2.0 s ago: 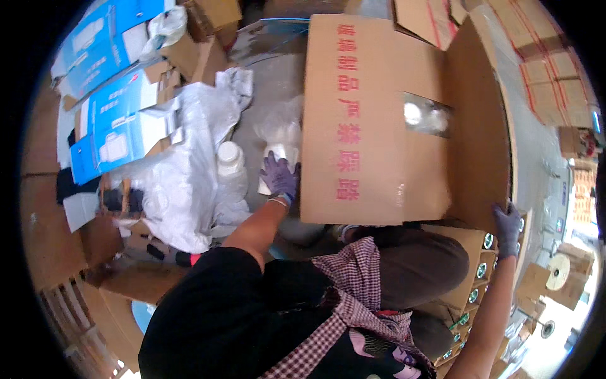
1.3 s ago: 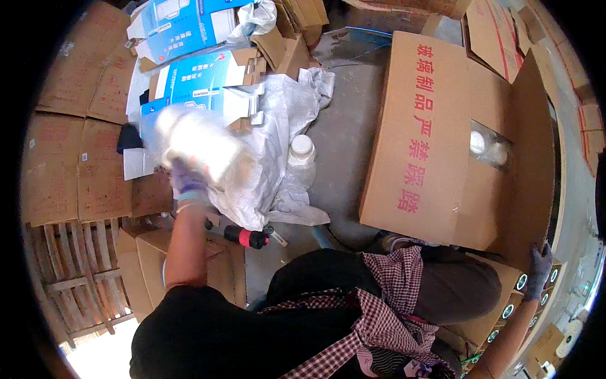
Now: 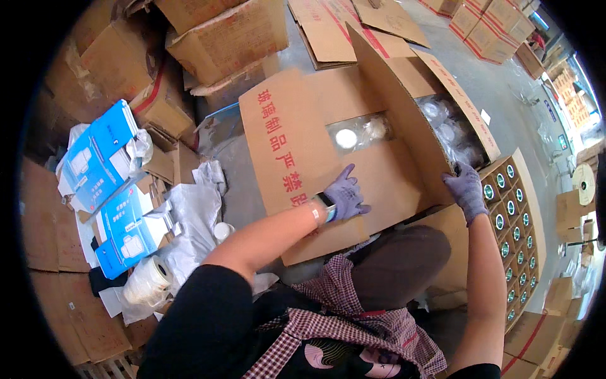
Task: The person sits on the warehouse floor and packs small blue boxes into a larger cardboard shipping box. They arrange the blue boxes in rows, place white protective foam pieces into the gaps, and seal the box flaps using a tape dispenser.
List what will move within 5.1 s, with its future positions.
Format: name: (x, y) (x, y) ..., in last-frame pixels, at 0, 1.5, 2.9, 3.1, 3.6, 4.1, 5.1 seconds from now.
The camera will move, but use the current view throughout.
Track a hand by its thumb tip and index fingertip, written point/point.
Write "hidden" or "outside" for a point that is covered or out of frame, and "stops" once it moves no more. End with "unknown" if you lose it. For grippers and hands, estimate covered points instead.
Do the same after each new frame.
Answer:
cardboard carton of bagged white-lidded jars: (355, 152) (299, 162) (294, 173) (294, 149) (326, 162) (321, 171) (314, 171)
left hand: (359, 208)/(350, 205) (214, 217)/(210, 224) (213, 209)/(223, 202) (216, 171)/(224, 167) (272, 283)/(286, 265) (303, 257)/(303, 215) (303, 255)/(305, 240)
right hand: (444, 175)/(450, 168) (433, 181)/(431, 168) (392, 199)/(388, 198) (399, 162)/(394, 159) (465, 160)/(457, 153) (388, 239)/(391, 233) (379, 208)/(377, 205)

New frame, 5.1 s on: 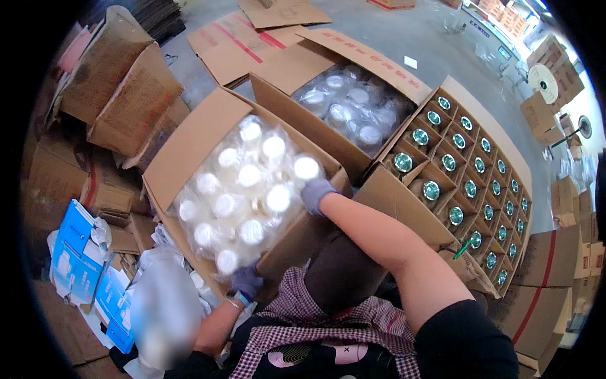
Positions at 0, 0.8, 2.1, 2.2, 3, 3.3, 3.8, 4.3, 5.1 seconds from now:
cardboard carton of bagged white-lidded jars: (341, 106) (338, 105) (327, 130) (319, 132) (324, 120) (339, 102) (325, 109) (325, 109) hidden
yellow and black utility knife: hidden hidden hidden hidden hidden hidden (430, 377) (366, 202) outside
left hand: (262, 275)/(259, 261) (262, 285)/(262, 272) (292, 173)/(288, 169) (289, 174)/(285, 169) (285, 162)/(281, 157) (342, 138)/(337, 119) (419, 374)/(440, 367) (361, 206)/(356, 208) outside
right hand: (310, 204)/(309, 201) (319, 153)/(330, 152) (412, 104)/(414, 108) (411, 104)/(412, 107) (422, 183)/(421, 173) (478, 349)/(482, 340) outside outside outside

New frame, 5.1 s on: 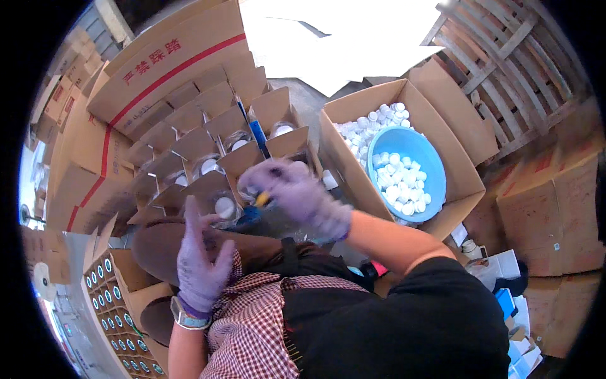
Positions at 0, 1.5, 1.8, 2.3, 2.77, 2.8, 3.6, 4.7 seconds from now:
yellow and black utility knife: (262, 198) (394, 158) (394, 158) (394, 158) (394, 158) (394, 158) (394, 158) hidden
left hand: (219, 247)/(187, 197) (299, 194)/(299, 163) (298, 193)/(297, 158) (297, 189)/(297, 160) (302, 188)/(297, 162) (302, 188)/(297, 161) (295, 188)/(300, 165) (216, 177)/(214, 158)
right hand: (257, 182)/(250, 180) (313, 191)/(318, 184) (314, 185)/(308, 182) (313, 179)/(322, 173) (313, 181)/(319, 175) (313, 181)/(319, 175) (312, 190)/(321, 187) (326, 186)/(321, 172)

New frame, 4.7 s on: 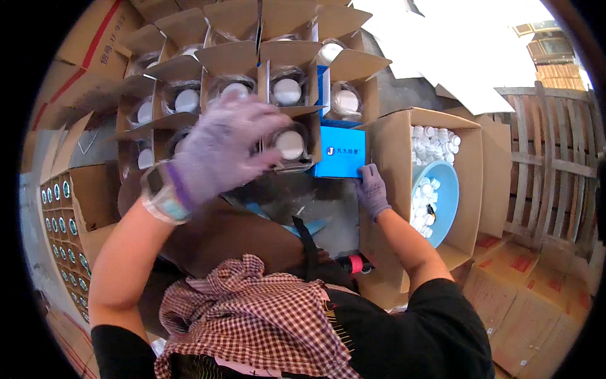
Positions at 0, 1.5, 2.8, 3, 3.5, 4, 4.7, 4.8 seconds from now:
small blue product box: (229, 158) (229, 158) (229, 158) (229, 158) (230, 152) (224, 157) (215, 168) (213, 169)
left hand: (272, 155)/(278, 122) (286, 129)/(280, 114) (298, 177)/(298, 136) (298, 179)/(295, 144) (250, 178)/(239, 158) (251, 190)/(244, 166) (166, 197)/(165, 189) (166, 199)/(165, 192)
right hand: (357, 181)/(361, 167) (296, 160)/(282, 140) (313, 164)/(305, 157) (313, 153)/(302, 143) (246, 162)/(214, 151) (249, 153)/(238, 147) (241, 179)/(222, 154) (241, 177)/(219, 154)

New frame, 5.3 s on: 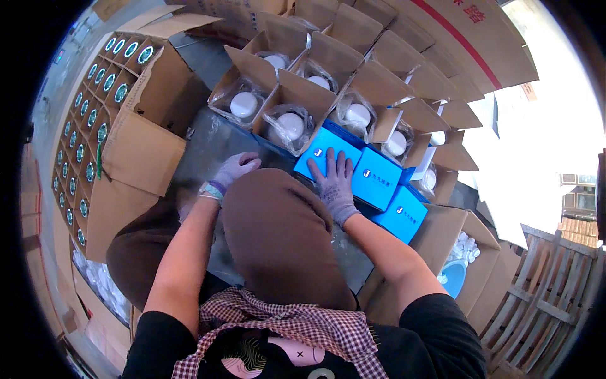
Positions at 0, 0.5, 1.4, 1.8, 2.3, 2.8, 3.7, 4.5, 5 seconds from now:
small blue product box: (327, 156) (318, 136) stops
small blue product box: (289, 125) (285, 126) (284, 122) (280, 113) (285, 121) (284, 120) (288, 116) stops
left hand: (258, 161)/(255, 152) (286, 152)/(252, 126) (299, 156)/(276, 139) (292, 146)/(268, 134) (237, 161)/(226, 152) (223, 136)/(208, 133) (209, 114)/(202, 106) (219, 105)/(220, 104) (220, 109)/(221, 105)
right hand: (314, 184)/(312, 161) (294, 143)/(281, 109) (316, 103)/(316, 87) (281, 135)/(285, 121) (281, 151)/(274, 123) (272, 158)/(271, 127) (236, 125)/(244, 107) (235, 124)/(225, 103) (229, 140)/(225, 108)

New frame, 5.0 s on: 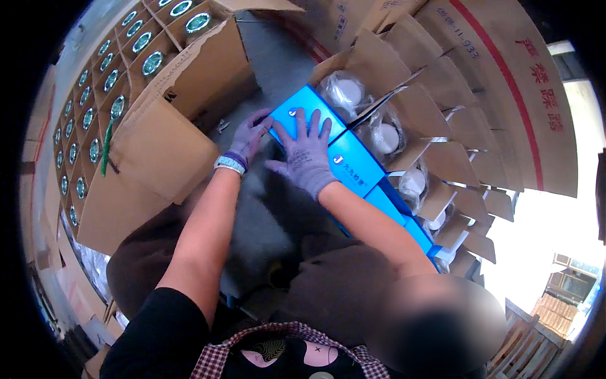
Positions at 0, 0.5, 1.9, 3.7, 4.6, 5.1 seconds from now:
left hand: (270, 119)/(269, 112) (325, 100)/(308, 63) (308, 74)/(312, 58) (374, 145)/(375, 119) (339, 134)/(354, 129) (399, 202)/(418, 183)
right hand: (271, 161)/(277, 122) (354, 114)/(362, 103) (331, 101)/(343, 74) (425, 127)/(433, 121) (361, 164)/(365, 159) (407, 216)/(434, 202)

